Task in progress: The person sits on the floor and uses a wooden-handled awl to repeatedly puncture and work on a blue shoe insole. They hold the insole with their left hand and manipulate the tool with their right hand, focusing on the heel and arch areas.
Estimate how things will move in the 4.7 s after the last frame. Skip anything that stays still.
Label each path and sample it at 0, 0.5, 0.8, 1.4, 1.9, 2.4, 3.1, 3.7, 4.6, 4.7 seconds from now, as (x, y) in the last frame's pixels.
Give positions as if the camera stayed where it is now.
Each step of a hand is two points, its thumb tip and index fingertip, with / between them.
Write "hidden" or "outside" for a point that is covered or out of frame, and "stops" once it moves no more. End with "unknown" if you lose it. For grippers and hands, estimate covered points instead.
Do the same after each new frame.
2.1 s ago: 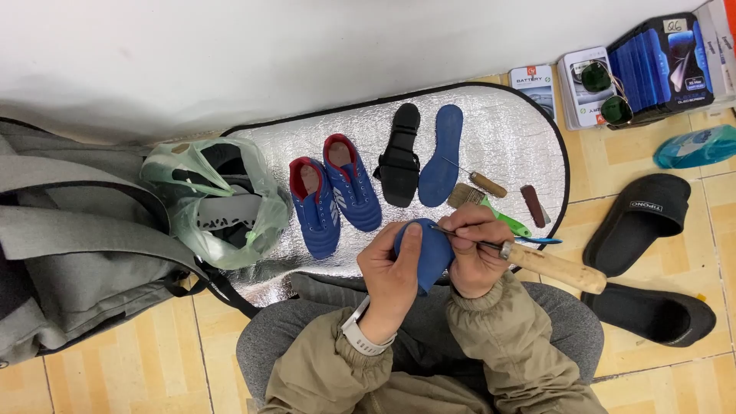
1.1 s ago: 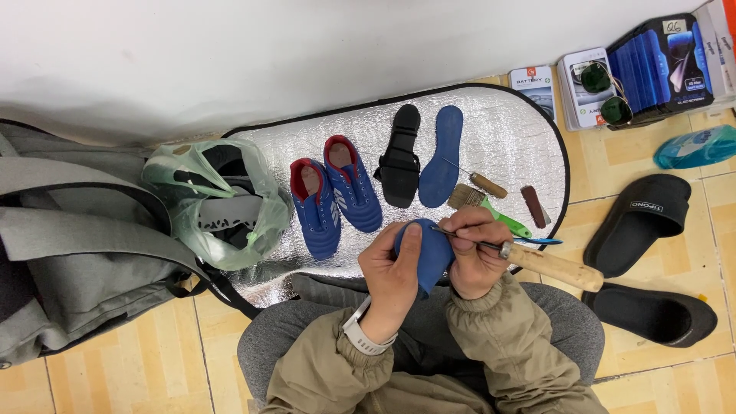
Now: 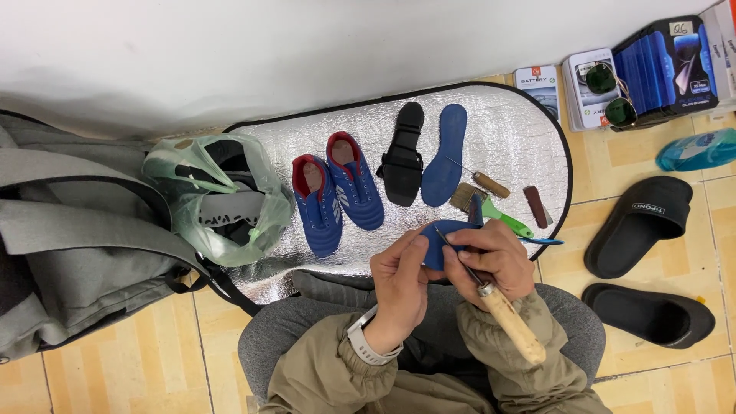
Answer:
awl with long pale wooden handle: (492, 299) (496, 298) (495, 296) (493, 295) (484, 302) (484, 298) (484, 296) (480, 295) stops
right hand: (446, 250)/(461, 258) (447, 239)/(462, 253) (448, 236)/(460, 249) (452, 231)/(463, 247) (443, 241)/(455, 257) (447, 237)/(452, 249) (446, 232)/(453, 246) (444, 234)/(453, 250) (441, 232)/(451, 250) (451, 227)/(455, 243)

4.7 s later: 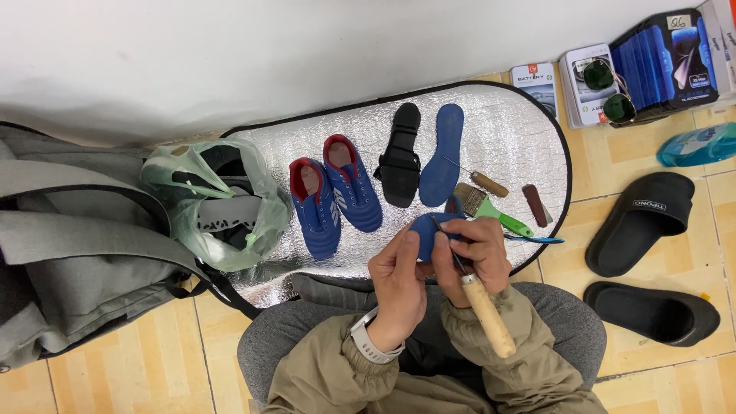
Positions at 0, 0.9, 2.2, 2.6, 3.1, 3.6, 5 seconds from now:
blue shoe insole: (438, 223) (439, 223) (439, 220) (439, 218) (441, 228) (455, 211) (463, 203)
awl with long pale wooden handle: (475, 290) (477, 291) (478, 286) (476, 281) (496, 266) (500, 294) (487, 298)
left hand: (408, 237)/(417, 218) (408, 239)/(419, 218) (406, 235)/(411, 215) (405, 234)/(410, 213) (407, 231)/(410, 210) (430, 245)/(425, 207) (417, 247)/(434, 211)
right hand: (444, 227)/(448, 243) (440, 230)/(449, 250) (435, 229)/(447, 248) (427, 228)/(441, 244) (466, 209)/(474, 227) (445, 241)/(461, 254) (435, 246)/(450, 259)

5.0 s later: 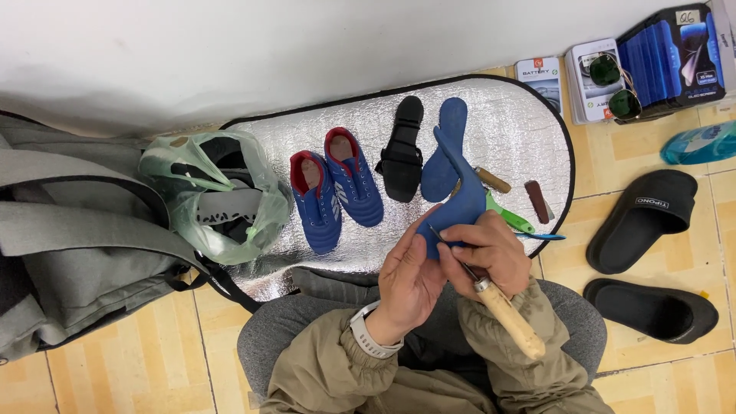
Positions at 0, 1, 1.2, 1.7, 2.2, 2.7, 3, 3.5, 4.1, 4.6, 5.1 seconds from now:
blue shoe insole: (466, 198) (464, 197) (467, 195) (463, 191) (465, 193) (465, 193) (463, 194) (458, 211) (456, 196) (451, 197) (454, 201)
awl with long pale wooden handle: (490, 294) (486, 291) (485, 291) (489, 282) (480, 289) (470, 296) (466, 295) (525, 269) (520, 282) (482, 297) (496, 293)
left hand: (419, 242)/(436, 206) (419, 243)/(433, 208) (418, 240)/(432, 207) (420, 238)/(432, 203) (414, 240)/(426, 205) (415, 238)/(427, 205) (412, 239)/(424, 207) (413, 236)/(427, 203) (435, 272)/(437, 210) (414, 265)/(424, 211) (415, 268)/(429, 210)
right hand: (437, 241)/(452, 254) (440, 235)/(449, 249) (441, 232)/(453, 249) (448, 221)/(453, 233) (438, 230)/(448, 247) (425, 240)/(438, 257) (424, 238)/(435, 256) (491, 209)/(500, 227) (459, 245)/(475, 246) (429, 256)/(435, 262) (435, 250)/(440, 257)

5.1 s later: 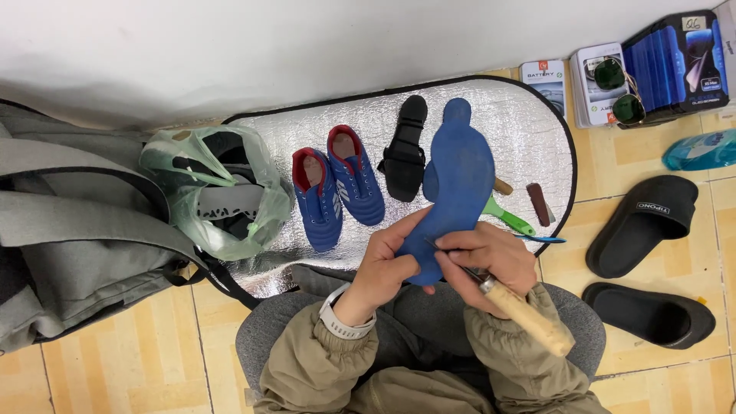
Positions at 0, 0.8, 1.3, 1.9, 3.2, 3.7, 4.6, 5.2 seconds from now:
blue shoe insole: (458, 201) (446, 234) (436, 229) (436, 226) (434, 223) (433, 223) (427, 212) (424, 212)
awl with long pale wooden handle: (499, 293) (539, 249) (538, 262) (522, 268) (492, 275) stops
left hand: (417, 267)/(433, 209) (453, 274)/(473, 240) (400, 226)/(458, 254) (408, 222)/(455, 239) (404, 221)/(451, 230) (400, 222)/(445, 236) (398, 212)/(443, 216) (396, 217)/(435, 209)
right hand: (439, 250)/(444, 257) (473, 241)/(493, 238) (462, 251)/(478, 248) (453, 251)/(462, 253) (436, 243)/(441, 247) (431, 259)/(439, 261) (427, 257)/(429, 253) (427, 255)/(436, 257)

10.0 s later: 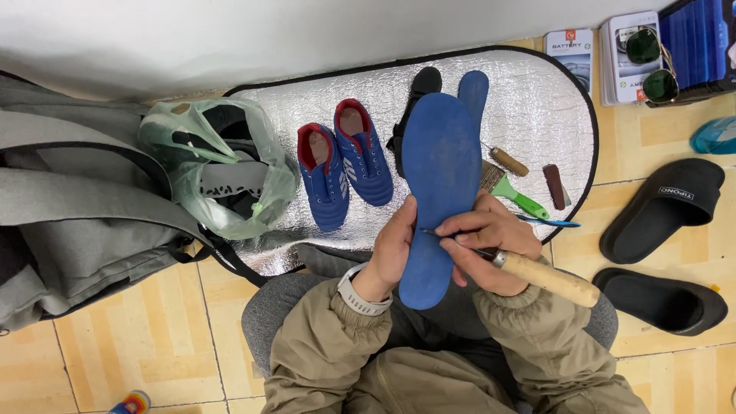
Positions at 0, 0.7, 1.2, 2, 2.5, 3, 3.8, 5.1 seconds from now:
awl with long pale wooden handle: (512, 262) (514, 270) (513, 269) (517, 259) (514, 260) (512, 259) (541, 244) (537, 255)
left hand: (407, 204)/(446, 192) (405, 207)/(446, 197) (405, 203)/(445, 194) (409, 204)/(451, 196) (407, 203)/(448, 196) (406, 201)/(451, 194) (413, 195)/(463, 205) (414, 204)/(468, 225)
right hand: (440, 247)/(450, 245) (447, 255)/(454, 256) (441, 255)/(449, 254) (450, 244)/(452, 241) (451, 242)/(458, 239) (442, 251)/(452, 249) (475, 228)/(492, 230) (468, 228)/(484, 231)

